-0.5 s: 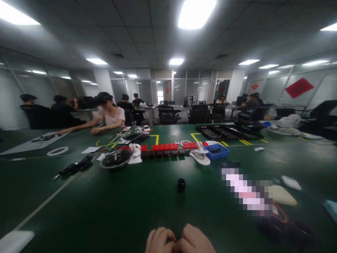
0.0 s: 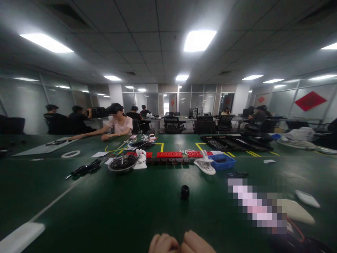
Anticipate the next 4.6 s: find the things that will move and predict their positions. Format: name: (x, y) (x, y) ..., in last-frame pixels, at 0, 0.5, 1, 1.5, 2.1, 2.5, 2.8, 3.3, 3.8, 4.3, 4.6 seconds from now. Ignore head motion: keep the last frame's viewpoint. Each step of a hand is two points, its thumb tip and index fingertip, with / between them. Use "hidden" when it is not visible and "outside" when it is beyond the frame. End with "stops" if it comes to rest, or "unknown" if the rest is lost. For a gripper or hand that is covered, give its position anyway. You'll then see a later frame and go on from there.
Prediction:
black plastic cable gland: hidden outside outside outside (177, 249) (177, 252) outside outside outside outside outside

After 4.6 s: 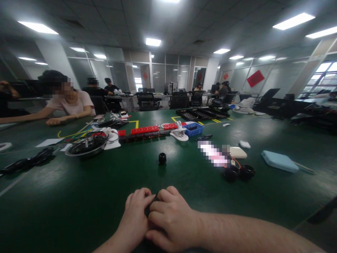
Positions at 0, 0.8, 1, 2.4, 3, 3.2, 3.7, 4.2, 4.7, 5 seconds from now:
black plastic cable gland: (151, 209) (150, 196) (151, 197) (154, 204) (155, 206) (154, 207) (154, 208) (150, 214) (148, 206) (148, 200)
left hand: (151, 208)/(158, 205) (152, 204)/(152, 198) (152, 204)/(151, 198) (151, 216)/(156, 206) (154, 217)/(157, 206) (155, 216)/(156, 205) (157, 216)/(156, 211) (156, 213)/(156, 213) (149, 208)/(155, 204) (150, 206)/(152, 202)
right hand: (148, 239)/(155, 225) (163, 212)/(156, 201) (160, 211)/(154, 193) (155, 216)/(154, 197) (156, 219)/(152, 197) (156, 219)/(152, 196) (154, 222)/(152, 199) (147, 237)/(149, 214) (146, 250)/(148, 226) (150, 235)/(149, 220)

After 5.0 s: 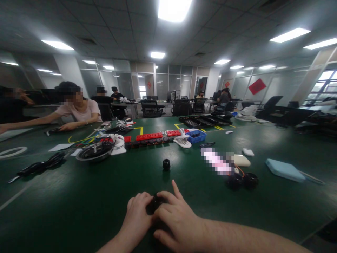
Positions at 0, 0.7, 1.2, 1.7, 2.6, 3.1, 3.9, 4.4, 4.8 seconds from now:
black plastic cable gland: (154, 204) (156, 202) (159, 206) (160, 210) (161, 211) (162, 212) (160, 213) (158, 212) (157, 213)
left hand: (155, 211)/(157, 207) (158, 210)/(156, 208) (162, 215)/(157, 211) (162, 219)/(159, 214) (163, 223)/(158, 216) (160, 222)/(161, 216) (161, 225)/(158, 218) (160, 222)/(158, 215) (160, 220)/(158, 216)
right hand: (157, 238)/(156, 223) (163, 215)/(164, 211) (163, 207)/(160, 193) (157, 225)/(158, 203) (161, 220)/(157, 203) (162, 219)/(159, 202) (160, 224)/(157, 203) (158, 222)/(159, 205) (156, 222)/(157, 203)

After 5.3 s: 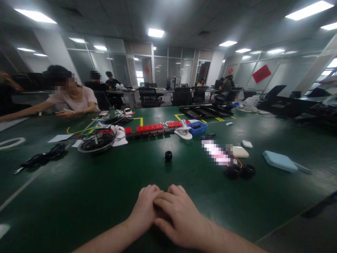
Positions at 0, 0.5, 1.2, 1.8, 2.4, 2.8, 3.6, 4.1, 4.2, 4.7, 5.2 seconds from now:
black plastic cable gland: (160, 209) (164, 201) (167, 200) (165, 202) (162, 204) (166, 200) (165, 200) (164, 200) (163, 200) (160, 203) (163, 193)
left hand: (164, 203)/(164, 204) (164, 204)/(165, 203) (170, 211)/(166, 202) (169, 210)/(165, 204) (165, 211)/(164, 203) (167, 211)/(165, 202) (167, 209)/(164, 201) (165, 205)/(164, 202) (164, 205)/(164, 201) (161, 202)/(163, 201) (161, 201)/(164, 198)
right hand: (157, 222)/(156, 210) (162, 232)/(158, 224) (174, 213)/(171, 196) (163, 216)/(166, 194) (164, 210)/(159, 198) (165, 211)/(162, 194) (165, 210)/(162, 194) (166, 206)/(161, 195) (167, 206)/(160, 194) (163, 216)/(157, 202) (163, 219)/(163, 213)

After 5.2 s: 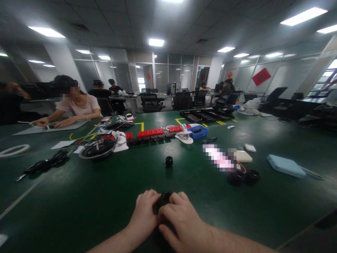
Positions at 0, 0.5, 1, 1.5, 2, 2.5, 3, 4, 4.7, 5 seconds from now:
left hand: (161, 209)/(164, 207) (164, 209)/(161, 204) (163, 210)/(162, 206) (161, 214)/(163, 209) (162, 216)/(163, 209) (165, 216)/(165, 205) (169, 216)/(165, 210) (164, 215)/(164, 210) (161, 210)/(164, 211) (161, 207)/(163, 206)
right hand: (163, 230)/(162, 224) (169, 211)/(167, 206) (167, 206)/(165, 188) (163, 215)/(162, 196) (163, 216)/(162, 198) (163, 217)/(162, 196) (164, 218)/(163, 198) (167, 215)/(159, 200) (159, 233)/(162, 226) (163, 224)/(165, 224)

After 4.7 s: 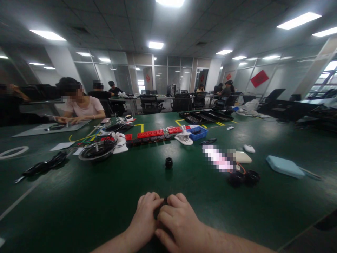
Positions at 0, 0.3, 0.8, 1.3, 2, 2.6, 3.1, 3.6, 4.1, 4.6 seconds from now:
left hand: (161, 212)/(164, 212) (161, 209)/(163, 207) (165, 209)/(163, 207) (165, 211)/(163, 207) (161, 212)/(162, 208) (159, 216)/(164, 211) (166, 218)/(165, 211) stops
right hand: (159, 235)/(162, 228) (162, 225)/(165, 225) (169, 206)/(170, 205) (167, 207)/(166, 195) (164, 211)/(163, 194) (161, 216)/(161, 197) (164, 224)/(160, 203) (168, 221)/(160, 202) (171, 220)/(159, 202) (167, 214)/(160, 205)

